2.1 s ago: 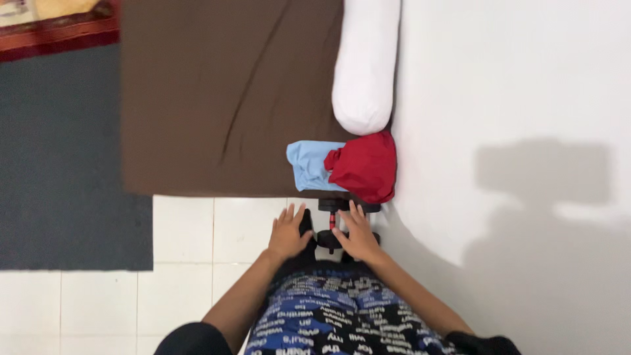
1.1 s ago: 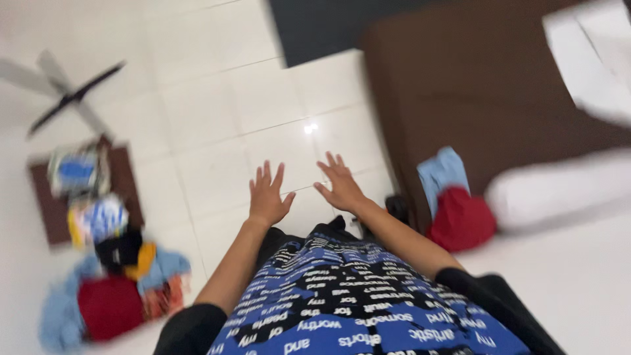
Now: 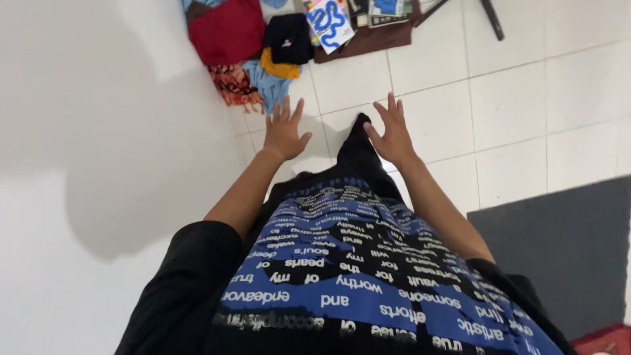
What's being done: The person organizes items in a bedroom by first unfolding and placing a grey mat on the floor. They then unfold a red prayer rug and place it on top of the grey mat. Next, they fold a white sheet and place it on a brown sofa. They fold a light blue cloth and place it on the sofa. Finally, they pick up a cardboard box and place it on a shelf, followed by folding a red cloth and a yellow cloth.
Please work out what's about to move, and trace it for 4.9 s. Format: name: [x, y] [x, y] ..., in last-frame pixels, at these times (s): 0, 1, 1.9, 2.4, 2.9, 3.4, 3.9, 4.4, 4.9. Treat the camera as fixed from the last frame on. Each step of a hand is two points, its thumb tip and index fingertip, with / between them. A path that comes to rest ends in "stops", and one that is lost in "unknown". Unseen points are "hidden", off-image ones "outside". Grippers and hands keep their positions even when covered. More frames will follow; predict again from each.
folded black garment: [288, 37] [288, 37] [261, 32] [249, 29] [252, 31] [249, 37] [247, 35] [242, 52] [244, 37]
folded navy-black garment: hidden hidden [288, 21] [290, 37] [289, 26] [290, 36] hidden hidden hidden
folded yellow printed shirt: [278, 67] [278, 67] [278, 67] [278, 67] [278, 67] [278, 67] [278, 67] [285, 46] [268, 21]
left hand: [310, 140]/[302, 104] [253, 49]/[246, 33] [266, 39]/[257, 35] [243, 31]/[237, 18] [257, 26]/[241, 28] [255, 30]/[240, 37] [251, 35]/[233, 34] [240, 46]/[228, 44] [254, 34]/[249, 25]
right hand: [367, 128]/[377, 106] [297, 43]/[307, 41] [259, 54]/[261, 39] [294, 43]/[306, 42] [275, 41]/[277, 39] [296, 36]/[301, 38] [258, 54]/[261, 46] [290, 50]/[293, 52] [256, 30]/[262, 22]

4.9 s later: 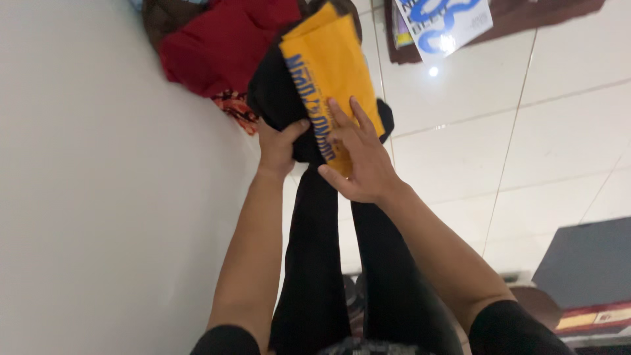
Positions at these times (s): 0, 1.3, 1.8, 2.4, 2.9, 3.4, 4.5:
folded black garment: [279, 94] [442, 332] [457, 316] [401, 321] [350, 333] [347, 269] [347, 269]
folded yellow printed shirt: [332, 87] outside [408, 334] [361, 329] [315, 342] [331, 273] [331, 273]
left hand: [307, 122]/[290, 89] outside outside outside outside outside/[406, 352] outside
right hand: [324, 164]/[335, 145] outside outside outside outside outside/[355, 344] [545, 313]/[539, 268]

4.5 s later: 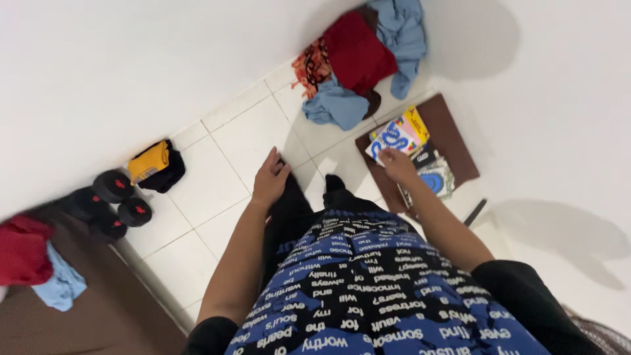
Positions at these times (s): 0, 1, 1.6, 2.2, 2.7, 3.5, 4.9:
white book with blue swirl cover: [388, 144] [388, 144] [386, 140] [403, 139] [448, 167] [328, 324] outside
left hand: [287, 164]/[273, 146] [353, 146]/[348, 138] [380, 145]/[375, 141] [390, 145]/[391, 141] [426, 165]/[437, 154] [336, 325]/[365, 335] outside
right hand: [379, 151]/[381, 150] [383, 162]/[385, 166] [379, 165]/[377, 163] [423, 169]/[416, 168] [439, 182]/[440, 181] [310, 331]/[318, 325] outside

